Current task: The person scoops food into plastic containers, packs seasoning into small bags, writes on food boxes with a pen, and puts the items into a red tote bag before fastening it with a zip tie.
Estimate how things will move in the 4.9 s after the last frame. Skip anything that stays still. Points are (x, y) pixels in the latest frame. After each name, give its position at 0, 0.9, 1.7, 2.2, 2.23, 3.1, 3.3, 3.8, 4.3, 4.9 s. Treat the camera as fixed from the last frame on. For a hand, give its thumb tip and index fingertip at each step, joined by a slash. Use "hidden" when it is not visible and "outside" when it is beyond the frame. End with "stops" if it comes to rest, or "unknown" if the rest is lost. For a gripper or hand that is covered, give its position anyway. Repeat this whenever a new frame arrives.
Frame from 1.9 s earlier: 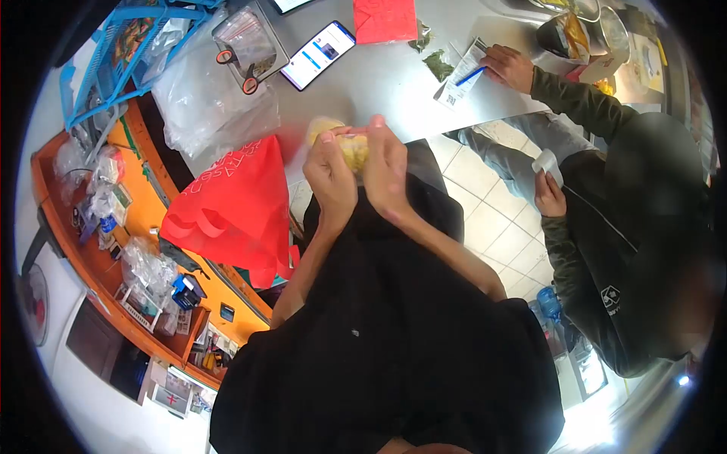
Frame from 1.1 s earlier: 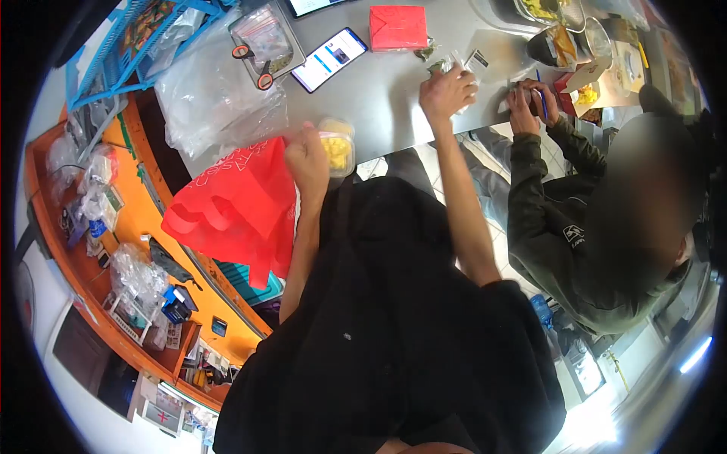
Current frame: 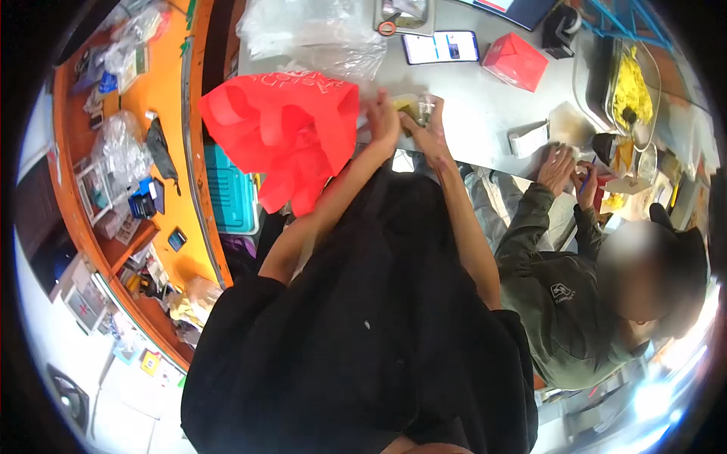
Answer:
red tote bag: (290, 131) (290, 131) (285, 116) (309, 91) (307, 92) (319, 74) (310, 82) (285, 83) (273, 72) (301, 67)
plastic container of yellow food: (403, 111) (417, 107) (417, 107) (417, 107) (417, 107) (417, 107) (417, 107) (417, 107) (434, 106) (453, 105)
red food box: (515, 61) (519, 51) (317, 149) (315, 120) (315, 118) (313, 59) stops
left hand: (382, 89)/(376, 94) (233, 153)/(178, 129) (220, 110)/(226, 109) (244, 106)/(232, 89) (242, 98)/(229, 81) (276, 73)/(278, 23) (247, 84)/(256, 50) (154, 73)/(174, 70) (116, 158)/(118, 110) (113, 134)/(121, 99)
right hand: (401, 113)/(418, 102) (507, 64)/(530, 29) (345, 158)/(294, 120) (297, 90)/(329, 33) (296, 90)/(326, 34) (264, 103)/(273, 62) (263, 112)/(268, 71) (384, 57)/(385, 52) (476, 36)/(469, 38) (425, 108)/(454, 93)

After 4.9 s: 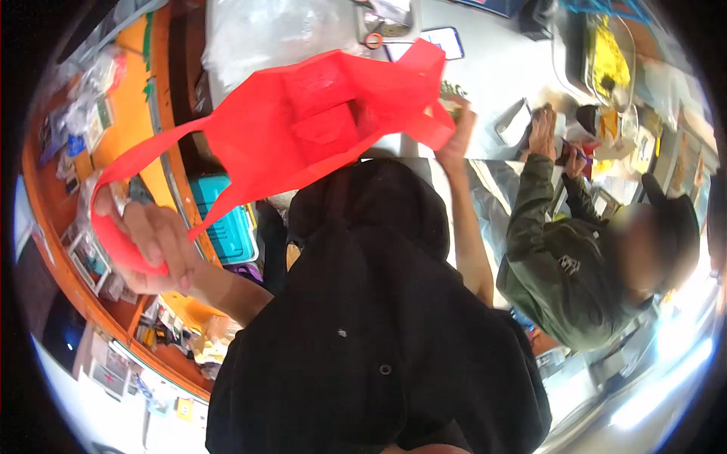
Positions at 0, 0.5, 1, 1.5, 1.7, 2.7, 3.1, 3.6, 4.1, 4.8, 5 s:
red tote bag: (318, 119) (273, 144) (300, 132) (313, 135) (321, 139) (351, 134) (329, 118) (327, 120) (342, 117) stops
plastic container of yellow food: (450, 111) (278, 123) (307, 113) stops
small clear bag of green seasoning: hidden (272, 128) (309, 124) (309, 124) (309, 124) (309, 124) hidden hidden hidden hidden hidden
small clear bag of green seasoning: (452, 90) (452, 90) (464, 93) (503, 104) (313, 111) hidden hidden hidden hidden hidden hidden
left hand: (114, 247)/(108, 205) (134, 253)/(109, 197) (126, 254)/(116, 208) (135, 259)/(119, 184) (127, 254)/(116, 208) (106, 275)/(101, 175) (84, 235)/(86, 179) (177, 101)/(175, 95) (200, 93)/(206, 90) (120, 14)/(120, 15) (128, 0)/(127, 1)
right hand: (423, 118)/(450, 99) (295, 148)/(262, 104) (443, 89)/(457, 64) (486, 100)/(513, 84) (484, 91)/(506, 76) (337, 156)/(340, 130) (509, 146)/(510, 146) (508, 154)/(511, 155) (532, 163)/(534, 164) (529, 106)/(530, 103) (537, 143)/(543, 138)

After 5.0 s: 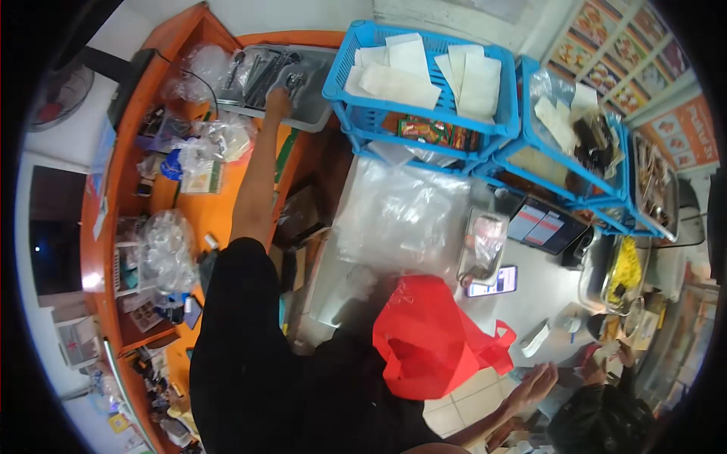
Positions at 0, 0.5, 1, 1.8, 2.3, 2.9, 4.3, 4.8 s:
black plastic cutlery in clear wrapper: hidden (290, 70) (303, 85) (478, 428) (486, 359) hidden (448, 360) (448, 360)
left hand: (287, 93)/(285, 92) (289, 80)/(283, 82) (301, 89)/(295, 90) (421, 434)/(464, 405) (437, 393)/(457, 367) (379, 407)/(380, 389) (370, 406)/(391, 389) (361, 397)/(391, 376)
right hand: (546, 367)/(551, 362) (557, 366)/(564, 365) (562, 362)/(570, 361) (462, 441)/(482, 407) (524, 379)/(520, 374) (437, 363)/(437, 349) (475, 258)/(479, 253) (554, 302)/(554, 298)

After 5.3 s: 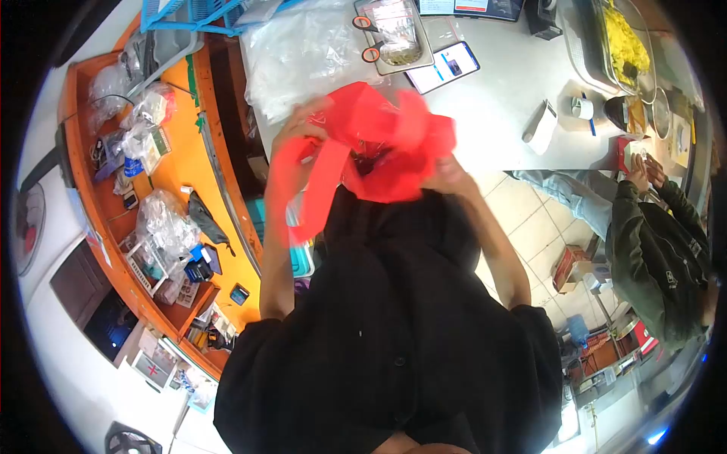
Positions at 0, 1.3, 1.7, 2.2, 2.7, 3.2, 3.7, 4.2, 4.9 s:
red tote bag: (375, 142) (355, 142) (372, 135) (377, 133) (367, 133) (367, 128) (358, 128) (355, 129) (382, 116)
left hand: (327, 137)/(324, 125) (255, 139)/(281, 128) (298, 114)/(301, 101) (349, 137)/(324, 109) (330, 134)/(313, 107) (296, 82)/(319, 98) (270, 96)/(283, 93) (252, 98)/(255, 110) (345, 114)/(334, 107)
right hand: (404, 191)/(412, 124) (456, 72)/(448, 86) (314, 139)/(296, 120) (362, 57)/(339, 61) (345, 130)/(343, 106) (317, 117)/(328, 110) (403, 134)/(420, 148) (415, 120)/(441, 146) (287, 137)/(306, 134)

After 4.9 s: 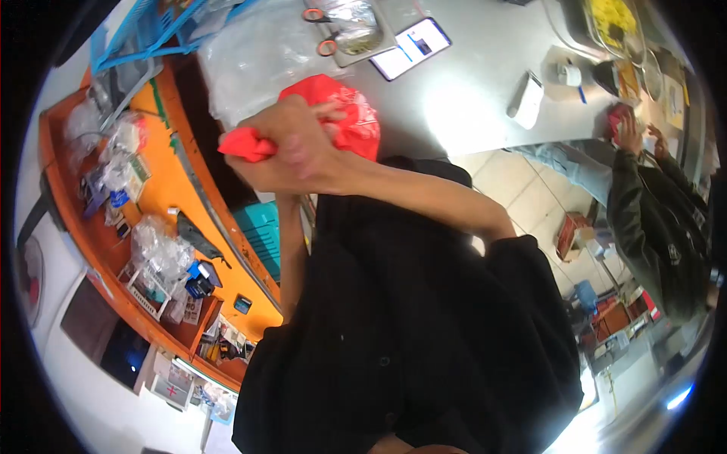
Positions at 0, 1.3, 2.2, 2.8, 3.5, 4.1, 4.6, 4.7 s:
red tote bag: (335, 119) (327, 134) (321, 144) (296, 161) (290, 155) (287, 151) stops
white zip tie: hidden hidden (293, 131) (280, 155) (269, 178) (268, 165) stops
left hand: (301, 120)/(290, 114) (322, 153)/(313, 135) (315, 160)/(304, 147) (281, 172)/(272, 170) (260, 164)/(262, 156) stops
right hand: (234, 164)/(255, 156) (498, 135)/(501, 127) (316, 138)/(311, 129) (280, 159)/(280, 154) (286, 191)/(270, 191) (274, 174)/(272, 167) (269, 172)/(271, 135) (269, 171)/(271, 136)

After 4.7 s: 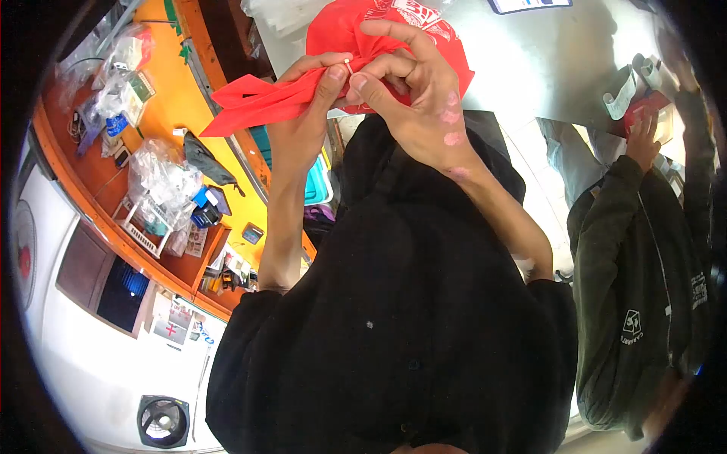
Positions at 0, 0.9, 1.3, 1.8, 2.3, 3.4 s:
red tote bag: (384, 54) (383, 55) (381, 53) (383, 55) (383, 56) (390, 41)
white zip tie: (350, 68) (354, 69) (357, 61) (359, 57) (359, 57) (378, 48)
left hand: (335, 70)/(343, 59) (337, 74)/(347, 63) (333, 66)/(344, 56) (336, 65)/(350, 56) (335, 63)/(350, 56) (365, 64)/(356, 58)
right hand: (357, 82)/(367, 29) (362, 77)/(365, 37) (366, 76)/(370, 40) (367, 66)/(377, 31) (366, 65)/(378, 32) (399, 45)/(403, 39)

